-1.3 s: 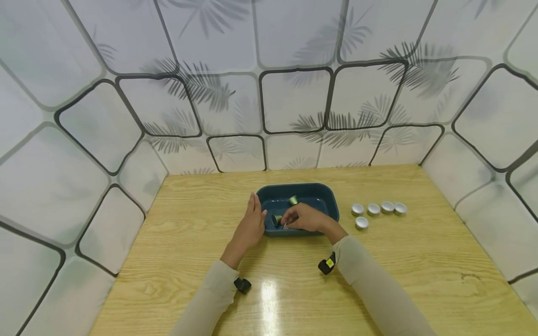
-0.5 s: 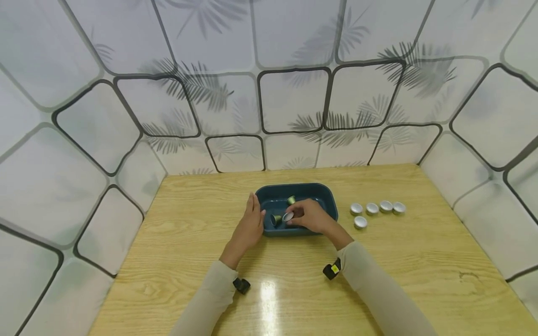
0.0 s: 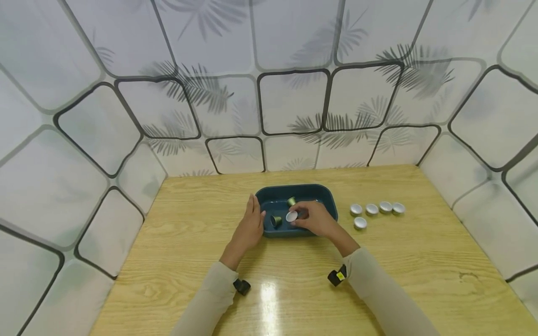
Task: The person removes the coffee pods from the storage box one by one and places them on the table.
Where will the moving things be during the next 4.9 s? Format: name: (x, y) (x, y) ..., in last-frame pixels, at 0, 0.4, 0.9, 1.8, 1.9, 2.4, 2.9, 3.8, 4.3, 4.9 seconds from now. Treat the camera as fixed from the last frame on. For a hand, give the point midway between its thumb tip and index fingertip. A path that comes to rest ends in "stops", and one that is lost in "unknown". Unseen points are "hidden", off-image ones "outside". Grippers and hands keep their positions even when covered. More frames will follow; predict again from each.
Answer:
green coffee pod with silver lid: (292, 217) (298, 214) (307, 216) (323, 221) (325, 223) (335, 227) (348, 228) (368, 229) (376, 228) (381, 229)
right hand: (290, 217) (296, 214) (305, 216) (319, 222) (321, 224) (333, 228) (345, 227) (366, 227) (374, 229) (379, 230)

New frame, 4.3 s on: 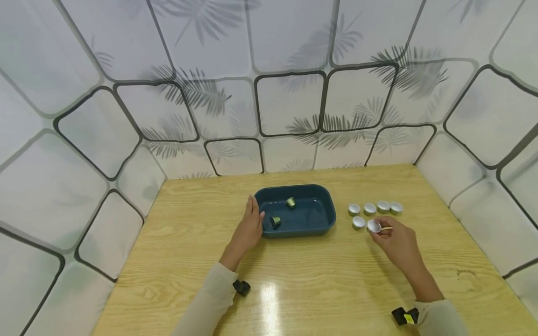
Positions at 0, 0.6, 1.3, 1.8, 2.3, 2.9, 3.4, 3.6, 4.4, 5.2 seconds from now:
right hand: (371, 228) (377, 229) (375, 225) (374, 224) (374, 226) (382, 226) (361, 222) (350, 221) (322, 219) (297, 216)

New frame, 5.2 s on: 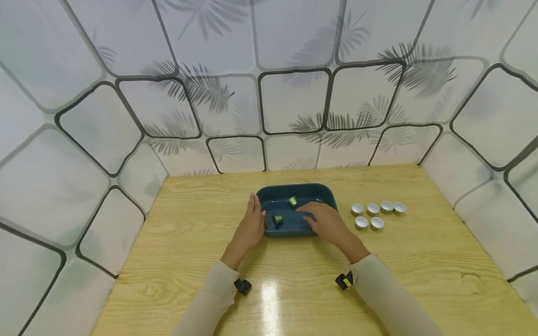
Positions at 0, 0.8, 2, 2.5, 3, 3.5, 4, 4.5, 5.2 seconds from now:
green coffee pod with silver lid: (277, 220) (277, 220) (278, 220) (279, 220) (280, 220) (279, 214) (280, 209) (279, 204) (291, 205)
right hand: (299, 215) (281, 210) (275, 215) (275, 218) (276, 218) (277, 210) (277, 207) (278, 204) (291, 205)

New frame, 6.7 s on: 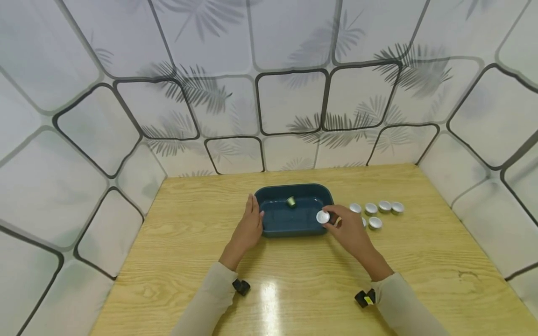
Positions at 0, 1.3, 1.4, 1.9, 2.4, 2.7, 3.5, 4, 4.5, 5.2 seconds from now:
green coffee pod with silver lid: (323, 217) (351, 223) (354, 223) (372, 223) (388, 222) stops
right hand: (322, 217) (350, 222) (353, 223) (371, 224) (385, 221) (390, 222) (389, 225) (390, 222) (390, 223) (400, 219)

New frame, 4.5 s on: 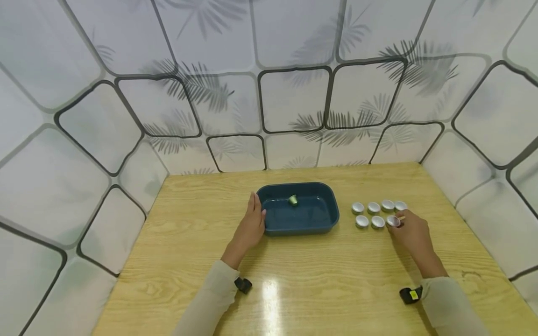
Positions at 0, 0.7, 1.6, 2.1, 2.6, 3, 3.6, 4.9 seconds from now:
right hand: (393, 223) (403, 219) (373, 205) (354, 199) (337, 195) (325, 201) (305, 207) (288, 205)

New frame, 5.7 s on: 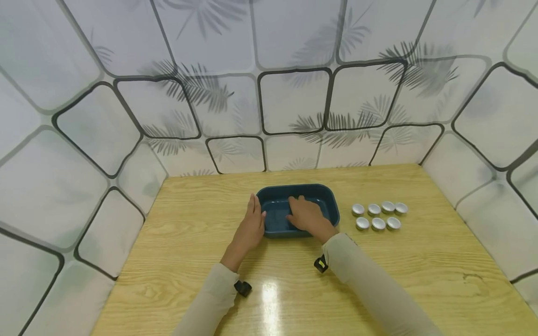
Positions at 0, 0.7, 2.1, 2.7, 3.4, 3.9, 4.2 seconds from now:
green coffee pod with silver lid: hidden hidden (294, 215) (299, 215) (313, 217) (322, 218) (329, 218)
right hand: (287, 208) (296, 215) (293, 215) (297, 216) (311, 218) (319, 219) (326, 218)

